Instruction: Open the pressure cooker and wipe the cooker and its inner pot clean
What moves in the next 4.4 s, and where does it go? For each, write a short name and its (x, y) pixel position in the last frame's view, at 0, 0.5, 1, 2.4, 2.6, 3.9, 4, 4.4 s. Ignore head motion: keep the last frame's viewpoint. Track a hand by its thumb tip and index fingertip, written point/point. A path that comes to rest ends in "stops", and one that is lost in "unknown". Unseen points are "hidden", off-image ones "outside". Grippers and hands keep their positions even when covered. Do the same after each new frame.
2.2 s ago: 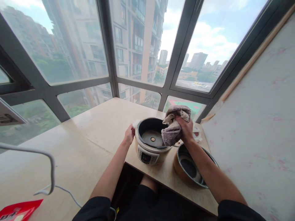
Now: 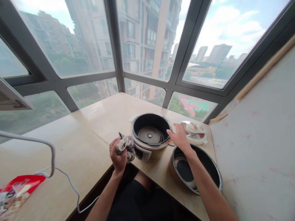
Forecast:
grey and white cleaning cloth: (126, 146) (127, 135) hidden (130, 126) (132, 130) (148, 165) (147, 164) (145, 167)
left hand: (125, 144)/(122, 140) (127, 131)/(127, 128) unknown

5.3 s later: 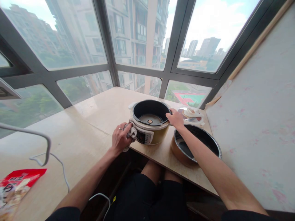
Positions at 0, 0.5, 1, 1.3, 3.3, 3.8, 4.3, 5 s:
grey and white cleaning cloth: (131, 133) (129, 141) (159, 142) (170, 144) hidden (134, 136) (153, 144) (166, 149)
gold and white pressure cooker body: (150, 122) (151, 122) (150, 120) (151, 121) hidden (144, 121) stops
left hand: (130, 133)/(133, 125) (128, 134)/(128, 129) (161, 145)/(169, 140) (173, 147)/(179, 145) unknown

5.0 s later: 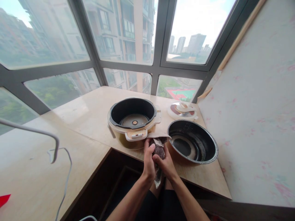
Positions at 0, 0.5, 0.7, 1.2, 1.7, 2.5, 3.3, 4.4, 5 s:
grey and white cleaning cloth: (159, 152) (157, 144) (150, 146) (152, 146) (151, 136) (151, 140) (157, 125) (151, 140) (150, 129)
gold and white pressure cooker body: (133, 122) (133, 122) (133, 122) hidden hidden (132, 123) (128, 124) (126, 126) (122, 121)
left hand: (153, 144)/(153, 137) (127, 146)/(117, 140) (133, 132)/(124, 129) unknown
right hand: (153, 155)/(155, 140) (156, 140)/(160, 135) (148, 143)/(155, 136) (150, 142)/(157, 136) (151, 141)/(157, 126) (150, 139)/(156, 130) (155, 121)/(159, 118) (150, 140)/(157, 132) (151, 126)/(155, 122)

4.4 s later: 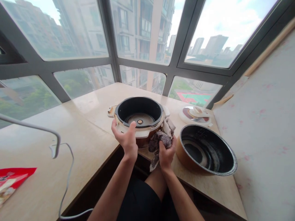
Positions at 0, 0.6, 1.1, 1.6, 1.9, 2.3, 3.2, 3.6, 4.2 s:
grey and white cleaning cloth: (162, 140) (162, 129) (153, 126) (157, 115) (155, 113) (151, 126) (152, 111) (148, 127) (151, 101)
gold and white pressure cooker body: (140, 122) (136, 118) (127, 118) (124, 118) (124, 118) (123, 117) (124, 113) (123, 112) (121, 111)
left hand: (134, 120)/(115, 118) (124, 115)/(111, 108) (106, 109)/(107, 101) (97, 111)/(94, 109) (111, 114)/(91, 114) (109, 115)/(93, 108) (107, 106)/(104, 96) (105, 103)/(105, 95) (104, 106)/(98, 105)
right hand: (161, 140)/(169, 133) (164, 127)/(168, 122) (154, 123)/(156, 119) (159, 111)/(160, 110) (157, 110)/(158, 109) (152, 124)/(156, 119) (152, 106)/(153, 103) (149, 118)/(149, 118) (154, 95)/(156, 95)

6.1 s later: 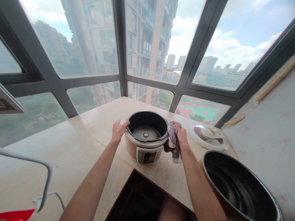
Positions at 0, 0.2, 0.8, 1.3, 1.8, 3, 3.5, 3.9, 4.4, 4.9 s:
grey and white cleaning cloth: (173, 139) (170, 147) (168, 175) (197, 200) (233, 213) (192, 170) (194, 159) (193, 168) (222, 214) (219, 206)
gold and white pressure cooker body: (147, 137) (147, 136) (146, 134) (143, 132) (146, 132) stops
inner pot with black lining: (240, 188) (240, 188) (240, 188) (240, 188) (240, 188) (240, 188) (225, 180) (229, 182) (230, 182) (222, 173)
left hand: (129, 122)/(126, 123) (131, 121)/(128, 121) (133, 118)/(128, 120) (132, 116)/(127, 121) (217, 197)/(198, 162) (201, 174)/(186, 162) (198, 164)/(191, 153) (196, 170)/(193, 159) outside/(213, 192) (232, 219)/(205, 186)
right hand: (173, 124)/(173, 126) (175, 134)/(174, 134) (172, 159)/(171, 156) (202, 187)/(200, 174) (244, 209)/(240, 192) (276, 204)/(263, 180) (258, 197)/(262, 181) (263, 203)/(263, 184) (263, 202)/(267, 187) (249, 193)/(265, 186)

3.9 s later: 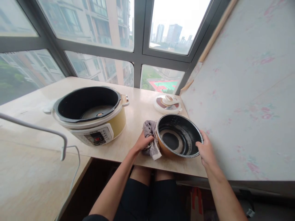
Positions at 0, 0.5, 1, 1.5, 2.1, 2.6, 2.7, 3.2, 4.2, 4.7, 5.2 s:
grey and white cleaning cloth: (151, 136) (170, 162) (168, 157) (144, 139) (148, 141) (155, 149) (157, 152) (149, 145) (153, 150) (152, 158) (150, 150)
inner pot with black lining: (179, 136) (179, 136) (174, 132) (166, 127) (168, 130) (172, 132) (172, 132) (172, 133) (173, 135) (177, 142) (175, 140)
left hand: (152, 137)/(152, 128) (176, 172)/(165, 149) (176, 162)/(159, 147) (147, 140)/(136, 133) (150, 140)/(147, 135) (160, 151)/(153, 146) (163, 154)/(156, 149) (152, 147)/(146, 142) (159, 151)/(151, 147) (160, 158)/(151, 155) (156, 153)/(148, 148)
right hand: (195, 143)/(197, 129) (195, 142)/(199, 131) (187, 140)/(198, 131) (189, 126)/(194, 119) (183, 128)/(181, 123) (185, 141)/(189, 135) (183, 144)/(189, 138) (197, 132)/(201, 129) (190, 139)/(195, 129) (190, 159)/(201, 150) (199, 126)/(195, 124)

